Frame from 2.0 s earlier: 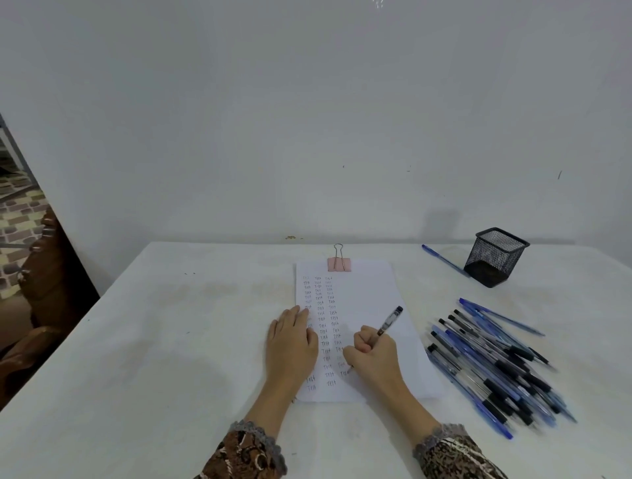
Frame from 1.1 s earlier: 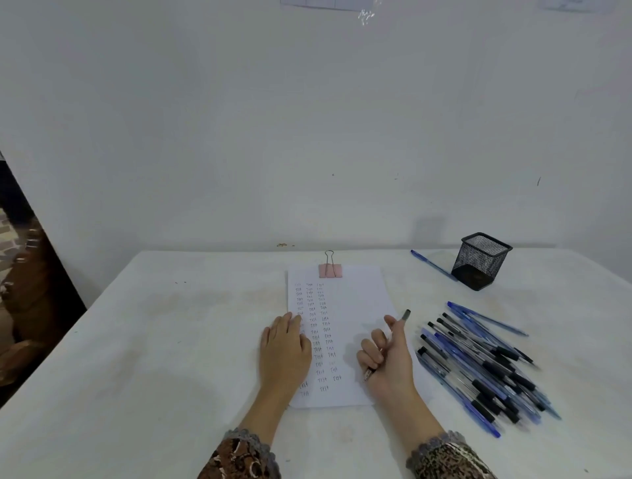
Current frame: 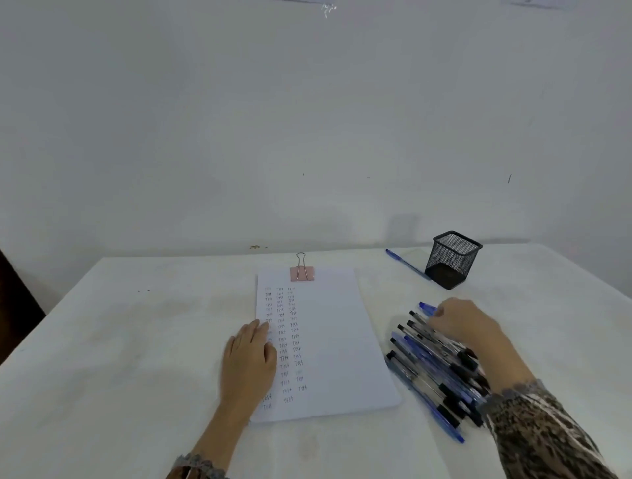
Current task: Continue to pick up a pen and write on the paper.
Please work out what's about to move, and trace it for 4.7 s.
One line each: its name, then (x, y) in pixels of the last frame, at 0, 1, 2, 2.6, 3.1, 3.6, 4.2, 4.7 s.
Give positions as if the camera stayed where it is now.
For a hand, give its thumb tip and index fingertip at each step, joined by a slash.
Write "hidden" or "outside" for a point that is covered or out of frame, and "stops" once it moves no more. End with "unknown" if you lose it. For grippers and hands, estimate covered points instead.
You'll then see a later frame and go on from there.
blue ballpoint pen: (408, 265) (383, 255) (334, 344) (327, 360) (328, 358) (332, 358) (345, 348) (335, 357)
right hand: (431, 320)/(441, 323) (365, 238)/(368, 251) (307, 349)/(319, 345) (306, 381)/(323, 380) (308, 378)/(324, 376) (312, 379)/(326, 378) (360, 321)/(338, 338) (344, 330)/(330, 326)

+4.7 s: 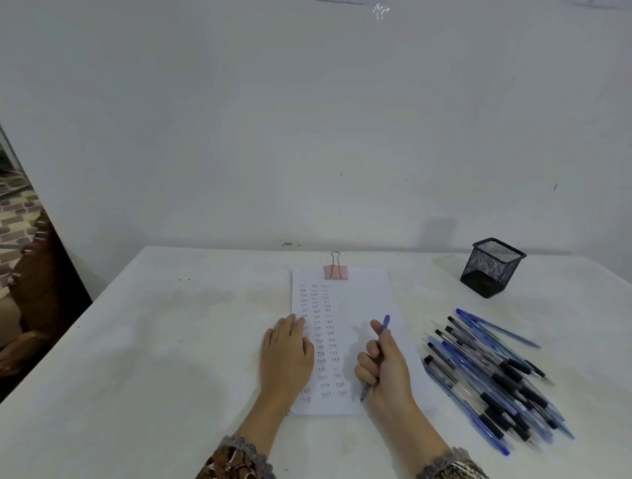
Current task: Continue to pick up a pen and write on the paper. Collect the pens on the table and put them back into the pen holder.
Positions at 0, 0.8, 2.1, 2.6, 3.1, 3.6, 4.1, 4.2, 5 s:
black mesh pen holder: (492, 268) (492, 268) (492, 268) (492, 268) (494, 267) (472, 277) stops
bunch of blue and black pens: (502, 359) (502, 359) (522, 358) (523, 348) (522, 340) (522, 340) (528, 359) (532, 360) (538, 350)
bunch of blue and black pens: (480, 396) (480, 396) (480, 396) (480, 396) (480, 396) (480, 396) (480, 396) (480, 396) (478, 383)
left hand: (303, 332)/(300, 309) (304, 332)/(304, 311) (432, 387)/(440, 369) (447, 385)/(455, 365) (455, 367)/(459, 369) (449, 387)/(457, 367) (467, 394)/(475, 372) (482, 400)/(490, 376) (473, 373)/(469, 369)
right hand: (382, 330)/(369, 325) (378, 331)/(366, 330) (474, 340)/(475, 336) (480, 322)/(480, 322) (482, 272)/(507, 257) (448, 282)/(484, 267) (480, 364)/(486, 332) (479, 365)/(487, 333) (490, 366)/(499, 345)

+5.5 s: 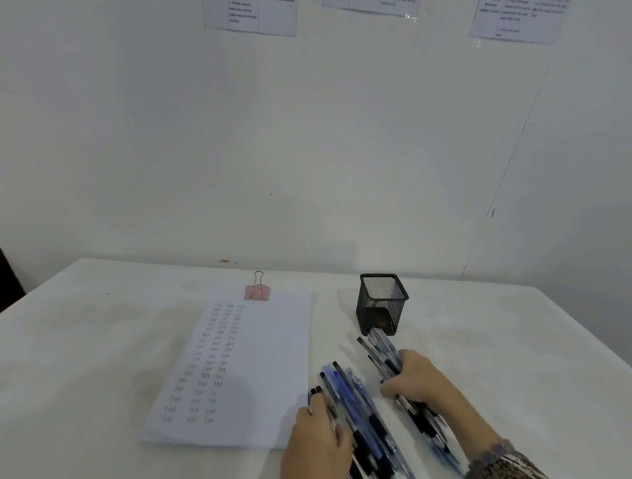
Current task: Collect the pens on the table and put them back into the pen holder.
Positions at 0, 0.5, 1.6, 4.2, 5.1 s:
bunch of blue and black pens: (410, 393) (410, 396) (430, 373) (399, 259) (383, 280)
bunch of blue and black pens: (357, 422) (365, 423) (363, 418) (377, 358) (349, 331)
left hand: (341, 409)/(335, 398) (351, 395)/(335, 376) (352, 400)/(339, 378) (377, 384)/(367, 344) (366, 338)/(344, 299)
right hand: (387, 396)/(395, 376) (385, 396)/(391, 381) (404, 387)/(412, 368) (379, 267)/(394, 253) (372, 261)/(388, 247)

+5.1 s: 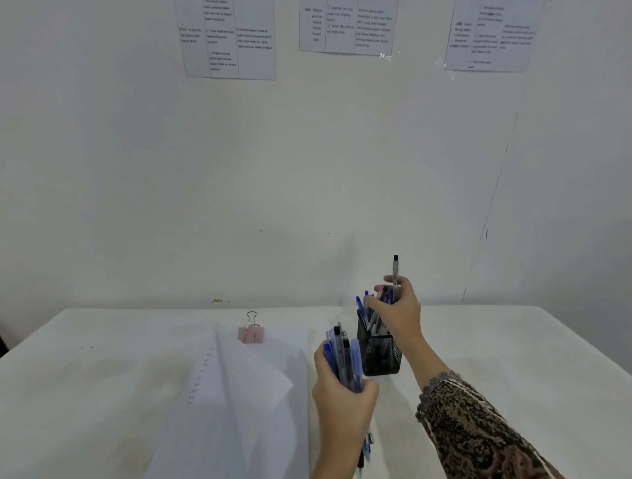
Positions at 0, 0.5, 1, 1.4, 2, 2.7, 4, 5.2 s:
bunch of blue and black pens: (348, 378) (348, 369) (343, 376) (354, 289) (365, 279) (375, 290) (374, 305) (382, 311)
left hand: (367, 385)/(341, 342) (367, 372)/(345, 336) (359, 379)/(345, 360) (377, 288)/(372, 283) (381, 285)/(379, 275) (391, 290)/(384, 283) (388, 314)/(362, 283) (405, 305)/(384, 268)
right hand: (368, 296)/(383, 280) (389, 289)/(388, 280) (405, 284)/(393, 275) (407, 297)/(400, 291) (405, 303)/(399, 296) (403, 304)/(396, 299) (375, 285)/(377, 272) (398, 286)/(393, 270)

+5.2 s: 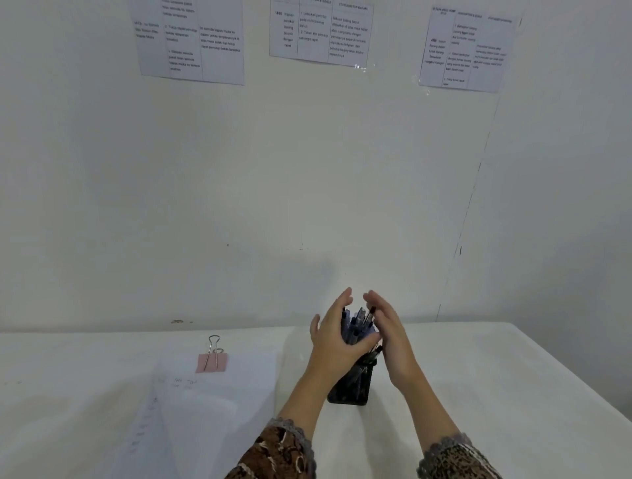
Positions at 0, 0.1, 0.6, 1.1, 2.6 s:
bunch of blue and black pens: (354, 338) (353, 337) (351, 345) (353, 348) (340, 349)
left hand: (379, 331)/(358, 291) (369, 320)/(367, 300) (340, 313)/(355, 319) (346, 318)/(358, 301) (342, 332)/(321, 313)
right hand: (372, 310)/(367, 292) (382, 349)/(375, 313) (340, 395)/(339, 358) (337, 396)/(338, 356) (334, 398)/(334, 349)

